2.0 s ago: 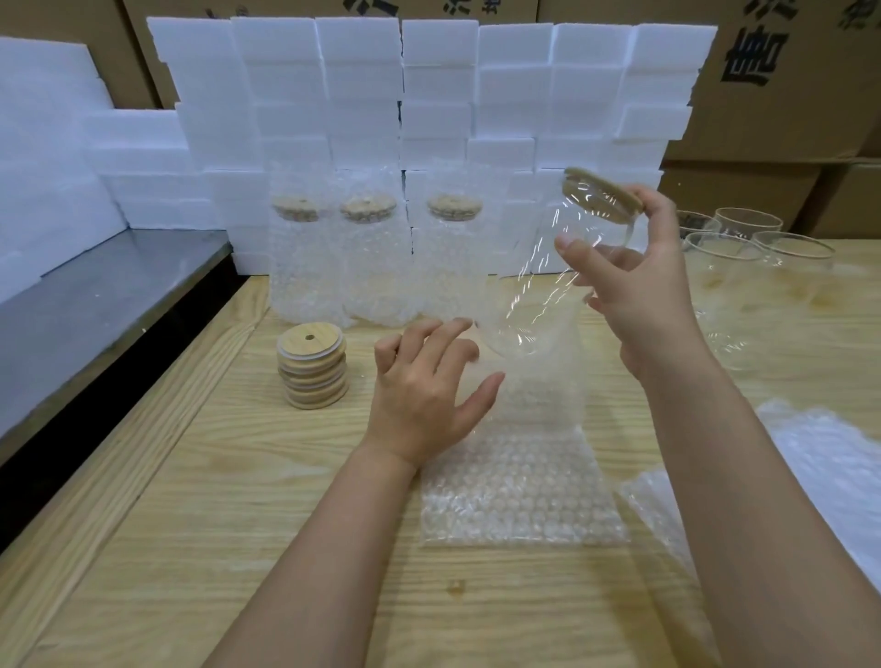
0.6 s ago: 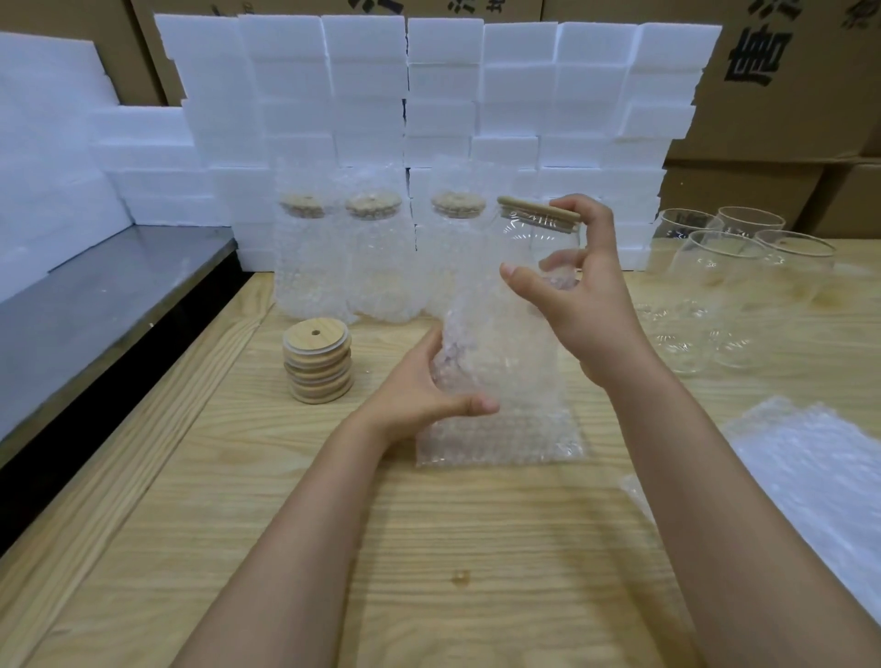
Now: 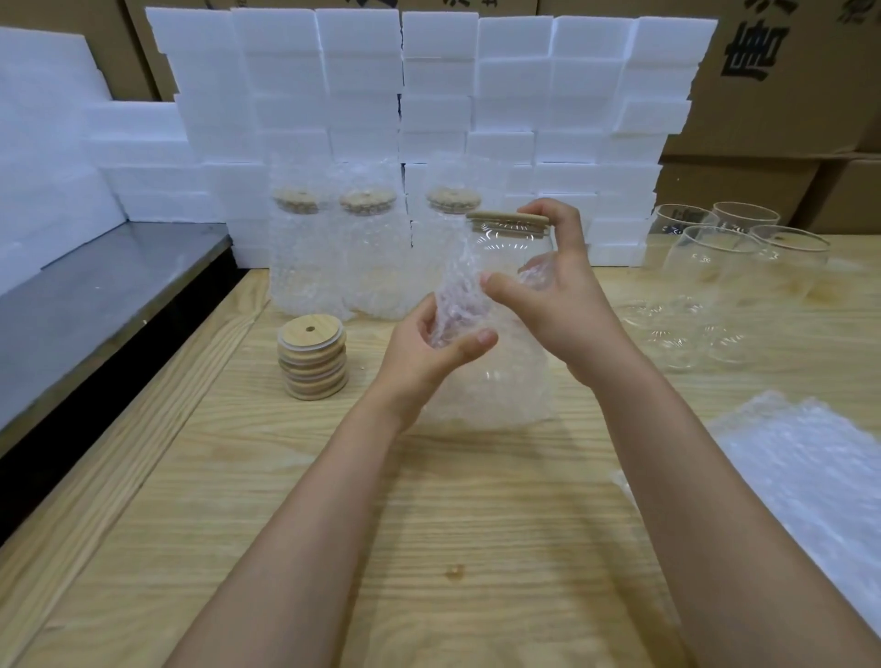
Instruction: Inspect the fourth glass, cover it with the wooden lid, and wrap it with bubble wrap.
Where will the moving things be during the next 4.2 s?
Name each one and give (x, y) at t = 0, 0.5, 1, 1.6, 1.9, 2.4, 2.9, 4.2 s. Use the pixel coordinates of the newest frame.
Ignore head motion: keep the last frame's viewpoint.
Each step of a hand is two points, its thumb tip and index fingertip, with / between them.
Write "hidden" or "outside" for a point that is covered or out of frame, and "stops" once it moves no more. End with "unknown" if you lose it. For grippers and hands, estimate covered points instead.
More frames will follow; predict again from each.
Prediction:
glass with wooden lid: (496, 303) (487, 310) (471, 305) (466, 307) (467, 314) (461, 304) (452, 321) (536, 273)
bubble wrap pouch: (491, 344) (484, 335) (471, 330) (469, 291) (467, 290) (463, 287) (444, 311) (536, 259)
left hand: (501, 341)/(478, 300) (488, 371)/(486, 335) (475, 356)/(486, 331) (479, 352)/(473, 300) (470, 358)/(457, 314) (441, 321)/(418, 278) (429, 310)/(467, 317) (439, 314)/(459, 322)
right hand: (480, 272)/(522, 208) (467, 281)/(510, 214) (529, 290)/(515, 255) (513, 270)/(509, 252) (483, 322)/(484, 276) (514, 282)/(497, 270) (468, 339)/(437, 301) (497, 298)/(580, 255)

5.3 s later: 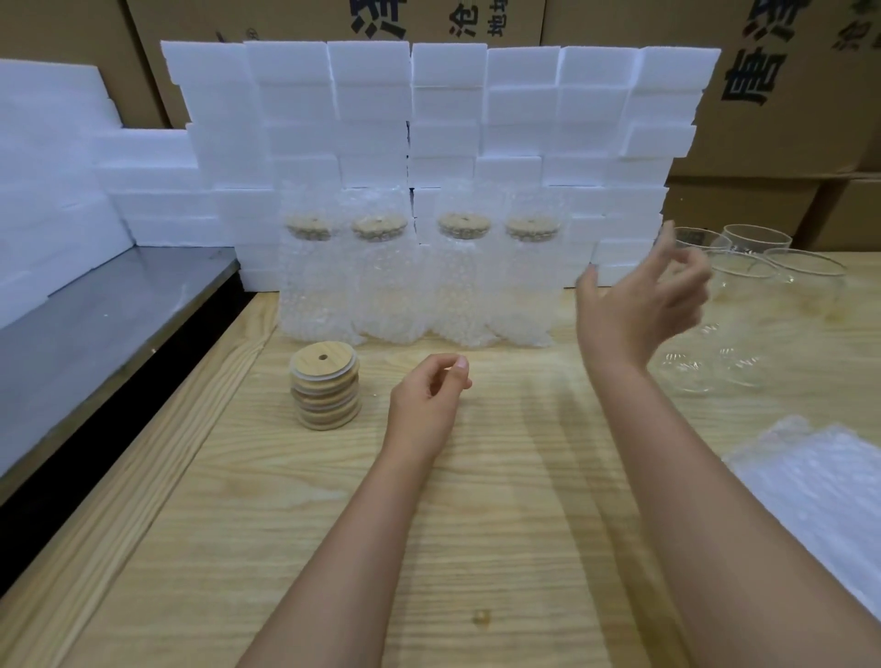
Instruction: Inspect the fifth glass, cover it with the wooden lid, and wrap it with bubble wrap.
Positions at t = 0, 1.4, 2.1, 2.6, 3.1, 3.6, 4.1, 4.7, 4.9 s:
clear drinking glass: (710, 322) (500, 331) (492, 354) (500, 372) (495, 369) (477, 353) (470, 352) (481, 359) (482, 358)
left hand: (461, 359)/(470, 361) (509, 398)/(457, 324) (508, 389)/(461, 316) (499, 394)/(463, 322) (493, 390)/(452, 321) (488, 376)/(436, 313) (495, 375)/(432, 316) (495, 386)/(444, 321) (491, 384)/(439, 318)
right hand: (598, 266)/(672, 229) (459, 376)/(554, 286) (473, 380)/(529, 308) (462, 357)/(529, 337) (477, 324)/(523, 328) (444, 394)/(489, 311) (496, 355)/(486, 310) (474, 313)/(504, 312) (446, 350)/(502, 311)

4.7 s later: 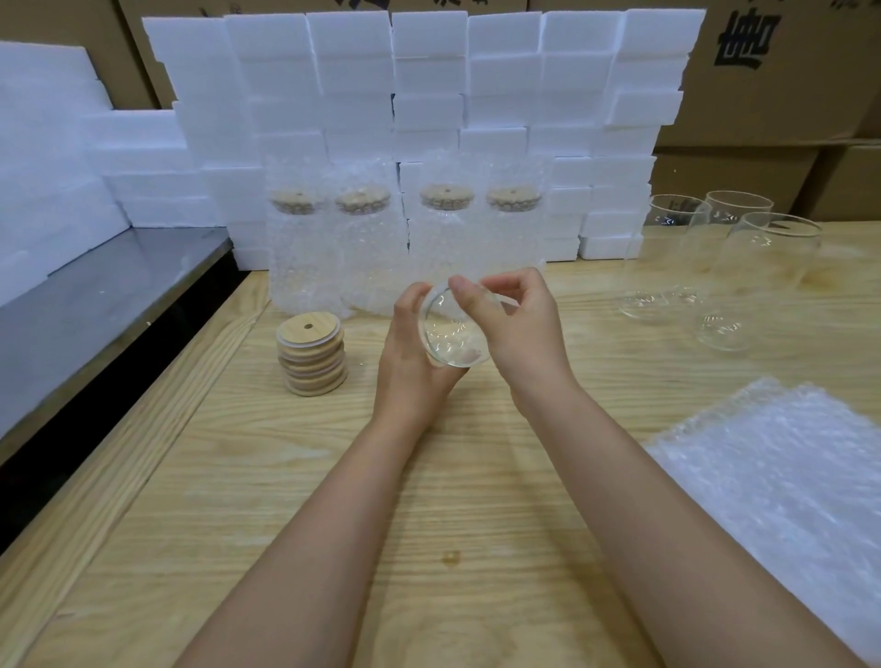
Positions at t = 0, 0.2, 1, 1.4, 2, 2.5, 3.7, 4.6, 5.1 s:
clear drinking glass: (458, 325) (459, 324) (452, 304) (436, 306) (464, 349) (461, 347) (445, 339) (457, 343) (454, 338)
left hand: (476, 353)/(425, 291) (471, 352)/(420, 287) (492, 347)/(424, 276) (460, 303)/(404, 267) (444, 299)/(401, 279) (434, 299)/(412, 294) (403, 294)/(451, 310) (420, 298)/(443, 312) (415, 294)/(436, 307)
right hand: (447, 279)/(479, 279) (422, 315)/(478, 278) (447, 357)/(476, 273) (474, 354)/(474, 301) (503, 301)/(479, 304) (474, 320)/(473, 291) (430, 376)/(450, 294) (468, 304)/(467, 300) (422, 376)/(458, 295)

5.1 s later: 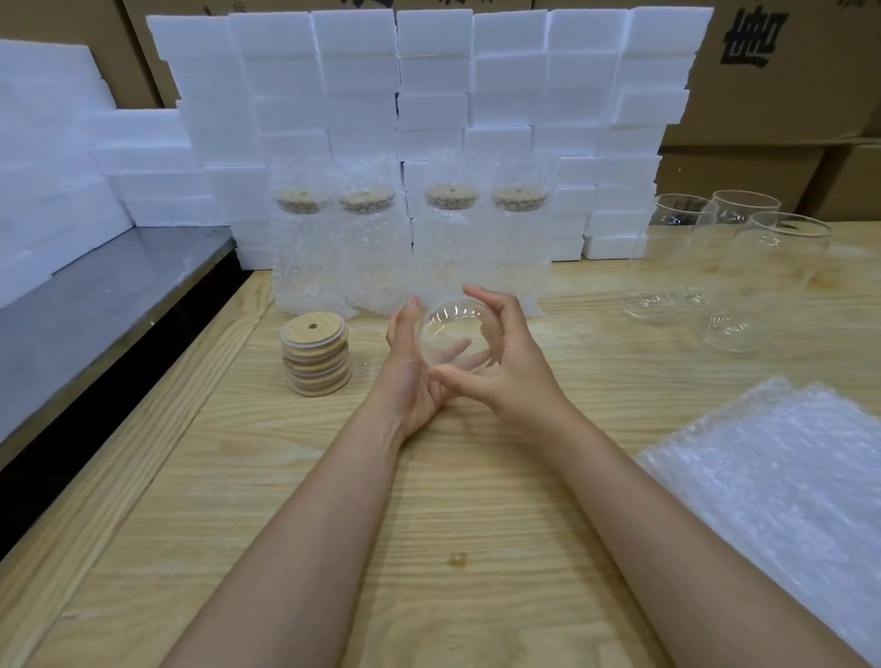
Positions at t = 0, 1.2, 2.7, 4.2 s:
clear drinking glass: (458, 339) (467, 353) (458, 331) (474, 302)
left hand: (420, 295)/(440, 308) (436, 301)/(457, 316) (404, 285)/(446, 299) (414, 294)/(441, 309)
right hand: (427, 376)/(463, 295) (449, 335)/(483, 305) (484, 318)/(488, 294) (497, 313)/(490, 313)

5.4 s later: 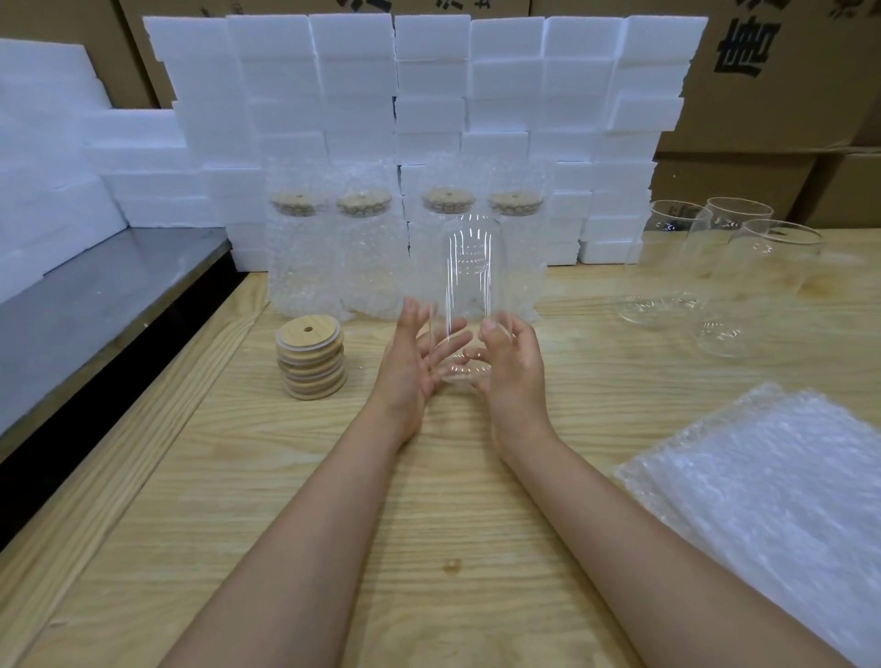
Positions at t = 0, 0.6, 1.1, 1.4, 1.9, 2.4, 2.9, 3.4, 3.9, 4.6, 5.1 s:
clear drinking glass: (471, 299) (453, 303) (464, 300) (477, 298) (462, 301) (462, 293) (451, 302) stops
left hand: (410, 297)/(439, 303) (428, 304)/(446, 312) (424, 300)/(438, 303) (424, 300)/(439, 301) (443, 307)/(456, 324) (419, 298)/(438, 303) (406, 297)/(457, 308) (427, 295)/(448, 304) (409, 294)/(452, 295) (451, 296)/(450, 298) (407, 285)/(455, 296)
right hand: (474, 319)/(485, 314) (481, 321)/(492, 316) (457, 329)/(489, 316) (504, 324)/(484, 327) (507, 322)/(505, 325) (455, 326)/(494, 317) (495, 331)/(484, 335) (421, 343)/(489, 318) (484, 319)/(483, 328) (431, 338)/(489, 316) (486, 322)/(490, 320)

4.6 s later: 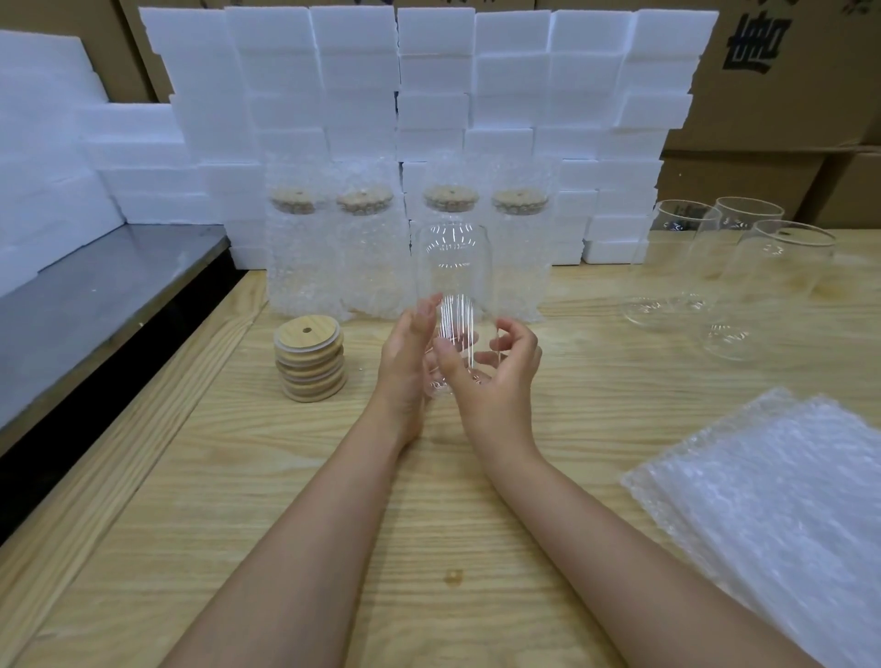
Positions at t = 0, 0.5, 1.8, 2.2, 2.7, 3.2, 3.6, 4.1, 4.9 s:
clear drinking glass: (454, 307) (455, 304) (455, 305) (452, 308) (468, 308) (463, 309) (459, 313) (479, 316) (479, 328)
left hand: (455, 297)/(453, 299) (409, 285)/(458, 297) (434, 290)/(448, 293) (452, 302)/(443, 300) (457, 318)/(447, 287) (465, 337)/(441, 289) (489, 348)/(441, 283) (497, 367)/(447, 292) (494, 359)/(447, 283)
right hand: (433, 340)/(492, 317) (490, 323)/(494, 322) (488, 320)/(481, 299) (441, 334)/(474, 303) (459, 340)/(474, 310) (442, 354)/(480, 302) (436, 373)/(479, 302) (438, 373)/(480, 303) (452, 353)/(490, 293)

